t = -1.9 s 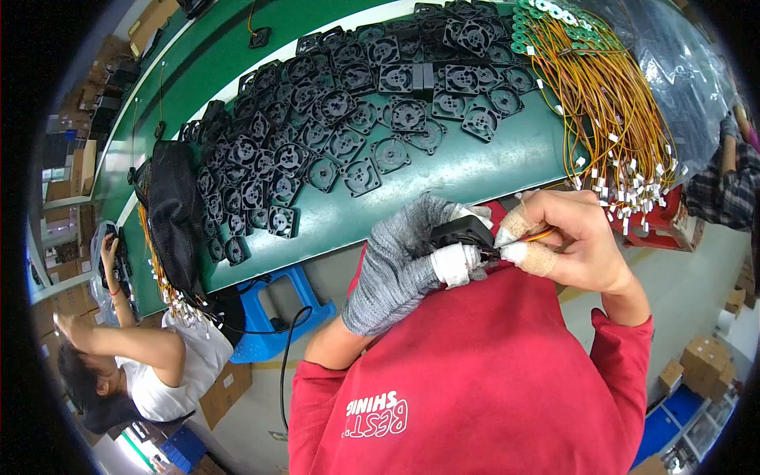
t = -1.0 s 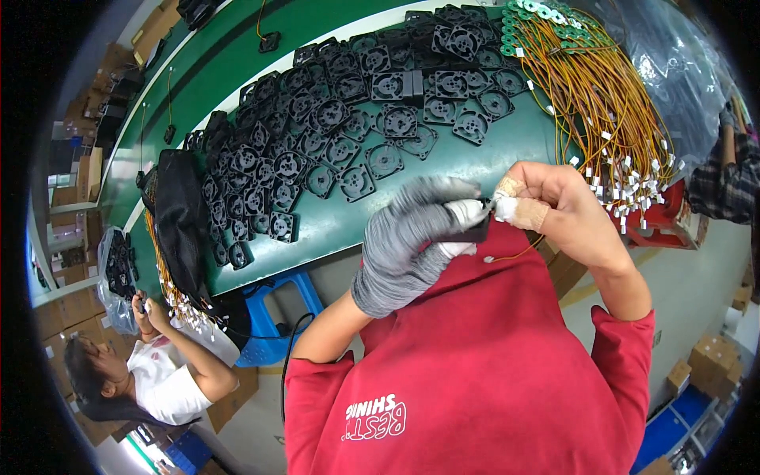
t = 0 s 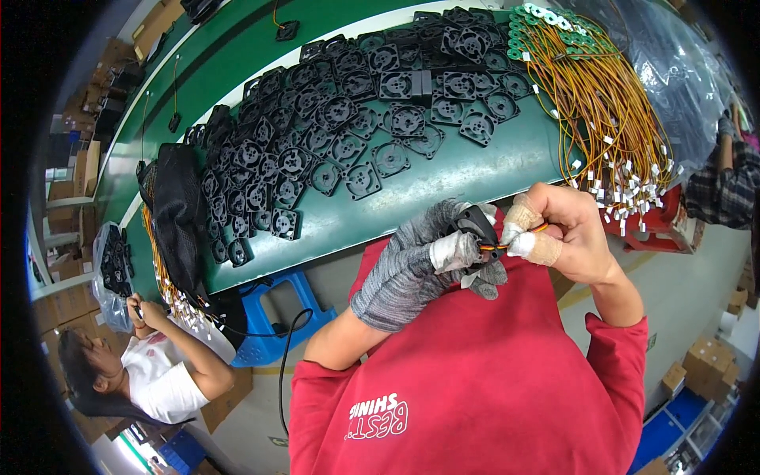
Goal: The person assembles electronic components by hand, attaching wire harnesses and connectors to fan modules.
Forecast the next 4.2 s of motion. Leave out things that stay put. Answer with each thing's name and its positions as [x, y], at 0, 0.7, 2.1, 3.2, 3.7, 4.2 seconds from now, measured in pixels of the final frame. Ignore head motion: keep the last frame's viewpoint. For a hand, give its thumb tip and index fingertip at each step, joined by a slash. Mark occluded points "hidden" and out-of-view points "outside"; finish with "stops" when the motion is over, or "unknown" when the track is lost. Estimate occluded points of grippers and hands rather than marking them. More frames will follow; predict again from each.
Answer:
black fan housing with wire lead: [475, 228] [466, 231] [472, 219] [239, 18] [266, 18] [306, 21]
left hand: [474, 244]/[486, 230] [470, 248]/[473, 214] [465, 227]/[473, 200] [231, 16]/[222, 20] [335, 27]/[322, 9] [470, 67]/[480, 26]
right hand: [513, 248]/[516, 235] [515, 250]/[518, 232] [516, 238]/[513, 221] [590, 65]/[595, 41] [569, 45]/[572, 38] outside

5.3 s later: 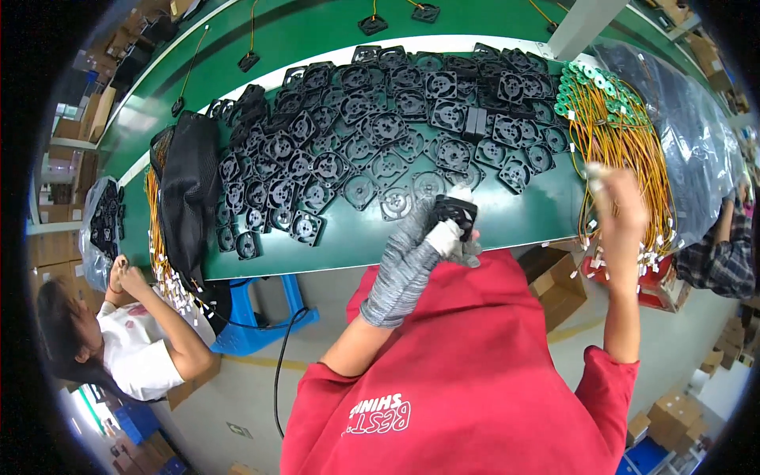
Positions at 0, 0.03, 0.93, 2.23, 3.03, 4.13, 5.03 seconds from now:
black square fan housing: [455, 215] [459, 218] [465, 245] [491, 249] [484, 248] [482, 252] [481, 266]
circuit board with orange wire harness: [593, 180] [614, 174] [486, 243] [498, 254] [487, 254] [482, 255] [503, 255]
left hand: [450, 222]/[459, 193] [453, 227]/[457, 192] [456, 238]/[464, 205] [486, 274]/[497, 211] [488, 259]/[487, 216] [486, 256]/[490, 231] [487, 291]/[495, 247]
right hand: [600, 197]/[596, 180] [618, 183]/[618, 168] [495, 253]/[499, 244] [513, 255]/[511, 252] [502, 268]/[505, 260] [490, 278]/[501, 264] [515, 261]/[524, 255]

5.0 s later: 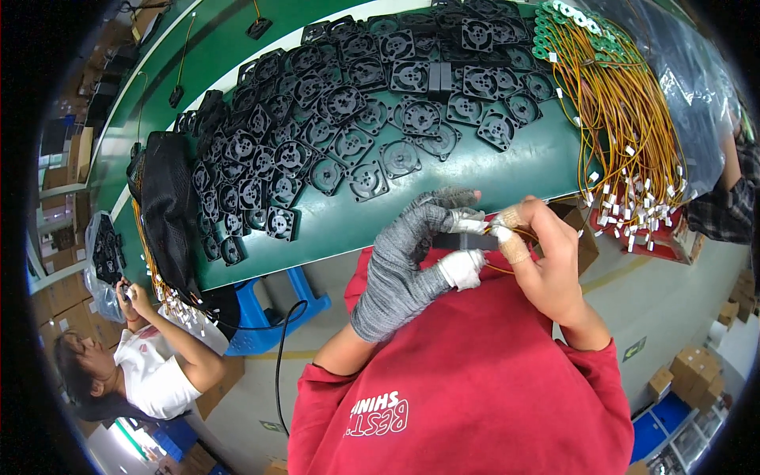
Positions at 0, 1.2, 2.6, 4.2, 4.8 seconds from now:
black square fan housing: [465, 241] [461, 256] hidden [224, 34] [234, 27]
circuit board with orange wire harness: [489, 226] [473, 258] [517, 265] [282, 6] outside
left hand: [475, 270]/[477, 217] [486, 279]/[484, 220] [486, 295]/[492, 272] [252, 18]/[225, 29] outside
right hand: [506, 230]/[514, 222] [506, 263]/[507, 249] [506, 275]/[511, 259] [621, 55]/[625, 47] [593, 75]/[587, 60]

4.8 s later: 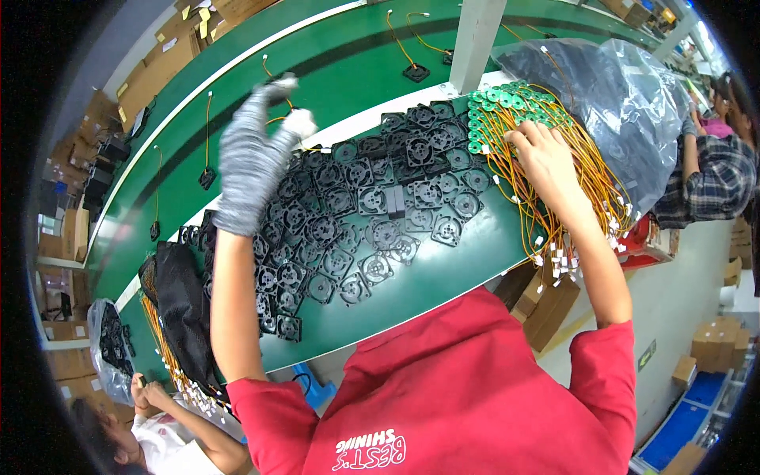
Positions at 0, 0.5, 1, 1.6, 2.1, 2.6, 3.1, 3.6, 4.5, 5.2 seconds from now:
black square fan housing: [224, 154] [246, 163] stops
black square fan housing: [446, 230] [444, 238] [437, 258] [437, 258] [437, 258] [443, 274] [415, 295] [410, 289] [427, 310] [433, 310]
circuit board with orange wire harness: hidden hidden hidden hidden hidden [658, 238] [415, 306] [423, 290] [442, 308] [431, 309]
left hand: [303, 123]/[292, 90] [457, 284]/[462, 253] [214, 425]/[125, 406] [262, 445]/[169, 445] [365, 360]/[277, 281] [445, 282]/[446, 247] [391, 286]/[400, 259] [409, 307]/[388, 265] [420, 325]/[423, 276] [417, 315]/[422, 275]

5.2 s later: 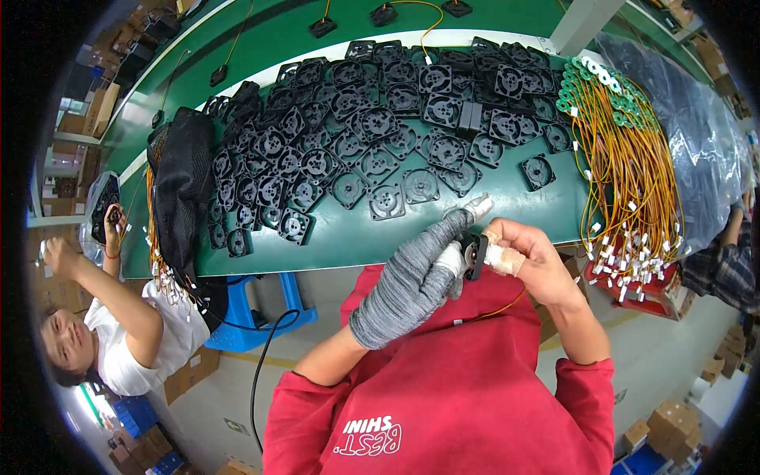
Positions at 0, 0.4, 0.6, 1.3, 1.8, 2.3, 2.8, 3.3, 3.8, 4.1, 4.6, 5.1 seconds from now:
black square fan housing: [473, 256] [479, 267] [476, 258] [467, 254] [462, 257] [465, 256] [467, 261] [467, 252] [460, 267] [453, 273] [447, 280] [451, 298]
circuit board with orange wire harness: [474, 254] [474, 271] [474, 259] [466, 255] [463, 260] [465, 258] [468, 262] [481, 250] [467, 271] [463, 278] [457, 284] [462, 304]
left hand: [459, 254]/[476, 211] [470, 265]/[487, 207] [467, 268]/[479, 214] [455, 247]/[469, 221] [461, 262]/[469, 223] [468, 259]/[474, 230] [469, 270]/[471, 229] [469, 283]/[475, 228] [471, 284]/[482, 226] [475, 292]/[478, 247] [475, 311]/[477, 259] [482, 326]/[487, 272]
right hand: [488, 260]/[485, 257] [483, 273]/[481, 264] [486, 269]/[483, 260] [478, 274]/[480, 261] [471, 279]/[482, 270] [477, 282]/[485, 275] [490, 270]/[496, 260] [498, 262]/[504, 255] [487, 280]/[485, 272] [488, 290]/[492, 277] [498, 297]/[493, 282] [489, 304]/[493, 293]

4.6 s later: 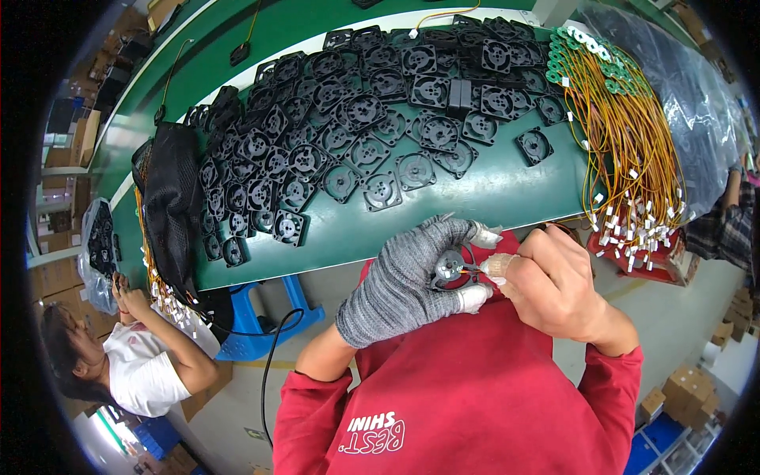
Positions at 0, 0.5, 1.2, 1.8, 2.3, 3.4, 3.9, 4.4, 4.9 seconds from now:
black square fan housing: [452, 267] [459, 285] [456, 274] [459, 282] [454, 287] hidden [466, 281] [467, 269] [474, 274]
circuit board with orange wire harness: [463, 270] [471, 290] [467, 281] [472, 285] [469, 292] [524, 274] [479, 293] [484, 280] [496, 295]
left hand: [484, 296]/[481, 242] [494, 311]/[493, 254] [490, 313]/[495, 248] [495, 309]/[487, 240] [494, 320]/[492, 251] [480, 312]/[507, 279] [492, 321]/[485, 256] [489, 307]/[488, 238] [478, 297]/[484, 256]
right hand: [507, 279]/[501, 264] [499, 288]/[502, 276] [508, 289]/[501, 285] [503, 293]/[509, 272] [504, 290]/[503, 284] [505, 300]/[512, 279] [497, 293]/[490, 287] [508, 288]/[513, 273] [511, 303]/[509, 280]

